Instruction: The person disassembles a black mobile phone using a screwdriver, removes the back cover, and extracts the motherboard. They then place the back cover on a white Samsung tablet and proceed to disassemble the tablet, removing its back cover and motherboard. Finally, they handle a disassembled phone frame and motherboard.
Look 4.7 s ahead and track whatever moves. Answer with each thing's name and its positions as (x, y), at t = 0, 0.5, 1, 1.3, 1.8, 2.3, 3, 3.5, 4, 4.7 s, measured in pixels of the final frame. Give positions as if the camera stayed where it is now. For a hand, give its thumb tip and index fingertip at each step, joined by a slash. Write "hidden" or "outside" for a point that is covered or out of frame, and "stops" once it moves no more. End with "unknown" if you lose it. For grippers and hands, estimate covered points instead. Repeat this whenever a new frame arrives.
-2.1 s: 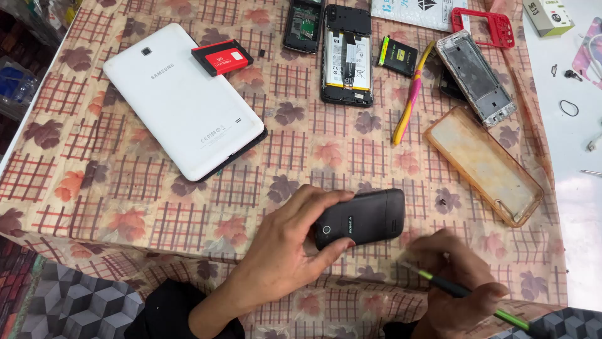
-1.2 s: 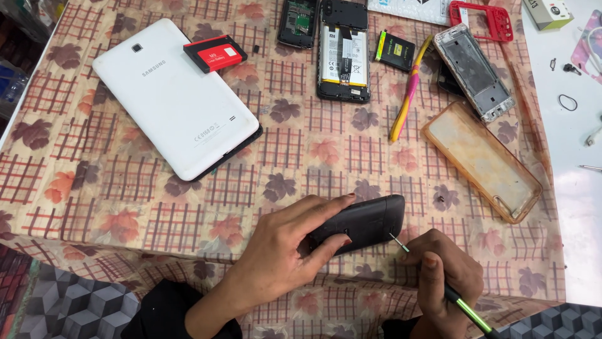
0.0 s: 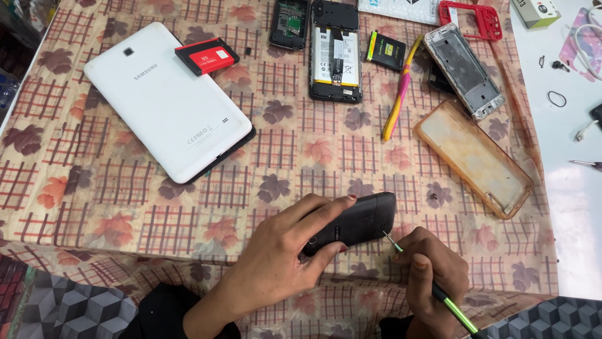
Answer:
black Nokia mobile phone: (349, 224) (361, 239) (372, 238) stops
green and black screwdriver: (438, 293) (466, 293) (411, 318) (388, 316) (382, 321) (377, 315) (367, 323) (365, 324) (414, 328) (481, 299)
left hand: (341, 250)/(351, 199) (333, 250)/(341, 228) (334, 251)/(363, 228) (338, 247)/(362, 231) (340, 246)/(363, 232) (338, 243)/(361, 231) (345, 248)/(365, 233) (339, 252)/(365, 233) (339, 258)/(366, 231) (334, 242)/(360, 231)
right hand: (420, 248)/(406, 258) (497, 294)/(447, 271) (384, 310)/(390, 297) (360, 291)/(377, 289) (354, 287)/(371, 288) (375, 312)/(369, 291) (350, 294)/(359, 291) (344, 294)/(357, 297) (413, 283)/(383, 298) (488, 250)/(449, 272)

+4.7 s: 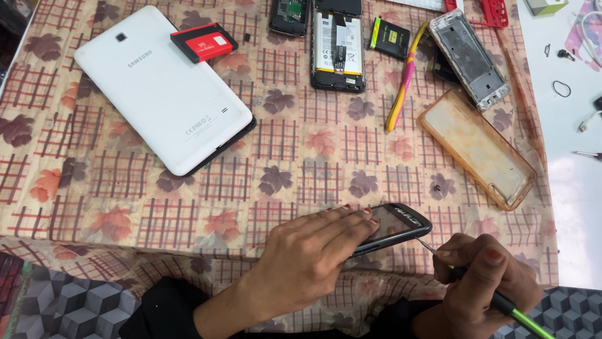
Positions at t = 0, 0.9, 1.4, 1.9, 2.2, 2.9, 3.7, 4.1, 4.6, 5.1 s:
black Nokia mobile phone: (379, 232) (382, 231) (380, 232) (377, 231) (371, 233) (324, 238) (325, 237) (326, 237) (325, 238) (325, 231)
green and black screwdriver: (489, 295) (424, 287) (445, 299) (471, 301) (453, 285) (378, 331) (369, 330) (388, 330) (412, 330) (428, 316)
left hand: (339, 236)/(366, 225) (343, 242)/(370, 225) (344, 240)/(367, 223) (341, 231)/(366, 222) (336, 245)/(352, 225) (351, 245)/(357, 221) (351, 237)/(358, 216) (354, 238)/(359, 219) (353, 240)/(360, 221) (355, 241)/(362, 223)
right hand: (499, 246)/(455, 267) (447, 244)/(427, 242) (469, 268)/(438, 259) (491, 283)/(474, 267) (437, 254)/(430, 245) (363, 326)/(376, 311) (375, 311)/(373, 301) (393, 309)/(389, 301) (401, 299)/(405, 298) (400, 287)/(407, 290)

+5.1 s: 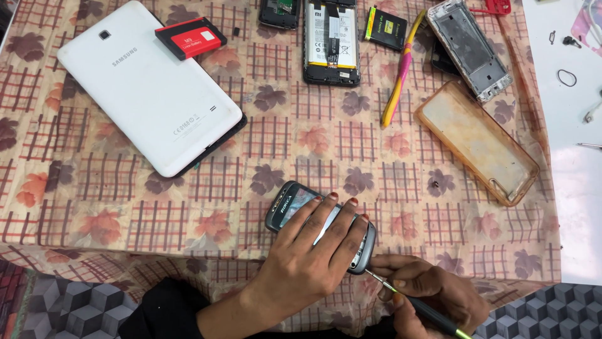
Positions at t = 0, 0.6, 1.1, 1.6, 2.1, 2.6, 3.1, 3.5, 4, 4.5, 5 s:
black Nokia mobile phone: (322, 227) (322, 225) (324, 226) (341, 243) (314, 221) (314, 221) (315, 221) (324, 229) (325, 229) stops
green and black screwdriver: (428, 312) (440, 293) (442, 280) (433, 291) (422, 326) (382, 324) (405, 314) (394, 331) (394, 327) (417, 314) (424, 305)
left hand: (352, 237)/(359, 219) (351, 237)/(359, 217) (351, 241)/(360, 222) (363, 272)/(368, 246) (339, 252)/(337, 246) (342, 243)/(337, 246) (341, 249)/(341, 247) (349, 268)/(350, 259) (348, 268)/(346, 263) (349, 283)/(338, 270) (340, 284)/(334, 271)
right hand: (399, 283)/(406, 286) (405, 272)/(410, 271) (406, 254)/(412, 256) (395, 268)/(402, 263) (388, 304)/(375, 301) (353, 293)/(349, 296) (406, 292)/(354, 278) (435, 325)/(361, 312) (428, 322)/(356, 306) (440, 292)/(378, 308) (442, 279)/(374, 291)

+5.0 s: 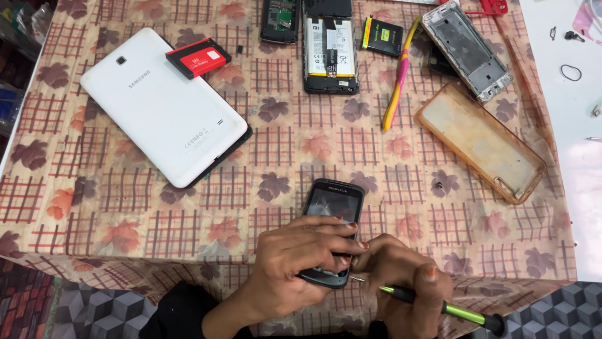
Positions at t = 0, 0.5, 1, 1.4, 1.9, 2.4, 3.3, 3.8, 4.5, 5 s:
black Nokia mobile phone: (330, 233) (327, 233) (327, 233) (328, 230) (323, 223) (332, 226) stops
green and black screwdriver: (425, 301) (419, 294) (415, 293) (415, 292) (385, 295) (369, 295) (376, 300) (380, 297) (408, 287) (405, 287)
left hand: (343, 284)/(336, 271) (344, 287)/(330, 270) (348, 276)/(326, 267) (351, 264)/(325, 250) (322, 241)/(330, 194) (328, 243)/(341, 201) (326, 251)/(350, 213) (324, 250)/(350, 213) (319, 248)/(353, 213) (317, 249)/(352, 215)
right hand: (441, 276)/(376, 290) (429, 260)/(378, 274) (417, 259)/(373, 274) (433, 265)/(380, 276) (395, 269)/(353, 271) (371, 275)/(342, 265) (383, 273)/(355, 278) (382, 261)/(356, 273) (410, 249)/(382, 227) (417, 251)/(379, 263)

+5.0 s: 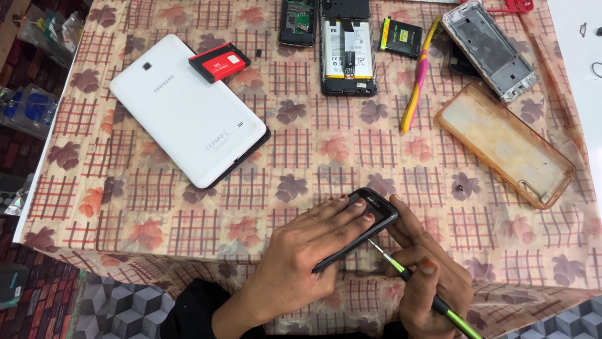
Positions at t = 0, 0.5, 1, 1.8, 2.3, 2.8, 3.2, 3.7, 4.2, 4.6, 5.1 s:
green and black screwdriver: (423, 289) (440, 286) (450, 284) (379, 303) (424, 297) (430, 295) (426, 301) (455, 307) (457, 277) (463, 245) (473, 243)
left hand: (334, 249)/(370, 216) (335, 250)/(371, 220) (367, 263)/(370, 223) (369, 253)/(373, 225) (372, 254)/(376, 224) (371, 253)/(375, 226) (370, 254)/(374, 227) (371, 245)/(373, 222) (366, 247)/(364, 217) stops
right hand: (435, 253)/(397, 265) (442, 244)/(404, 258) (457, 244)/(414, 255) (393, 263)/(388, 264) (434, 257)/(409, 257) (439, 253)/(415, 266) (431, 250)/(410, 270) (460, 289)/(425, 256) (432, 285)/(434, 278) (437, 247)/(453, 220) (424, 229)/(448, 219)

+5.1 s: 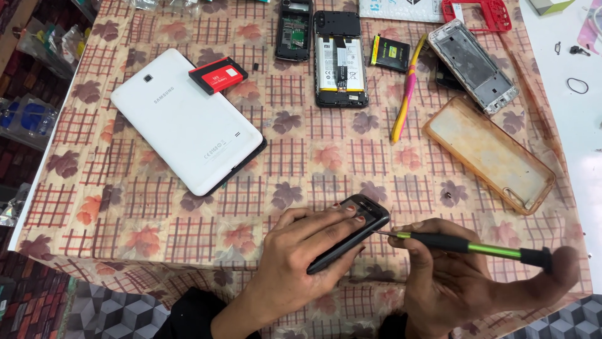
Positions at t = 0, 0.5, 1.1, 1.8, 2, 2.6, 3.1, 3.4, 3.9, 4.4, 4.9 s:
green and black screwdriver: (458, 245) (373, 291) (429, 219) (449, 243) (404, 288) (423, 220) (405, 199) (400, 195) (390, 190) (414, 219) (403, 285)
right hand: (412, 232)/(435, 222) (361, 263)/(357, 303) (395, 231)/(483, 202) (406, 237)/(417, 226) (378, 271)/(390, 261) (410, 232)/(471, 210) (390, 214)/(445, 155) (387, 212)/(435, 147) (382, 210)/(408, 138) (384, 226)/(399, 202) (383, 263)/(401, 256)

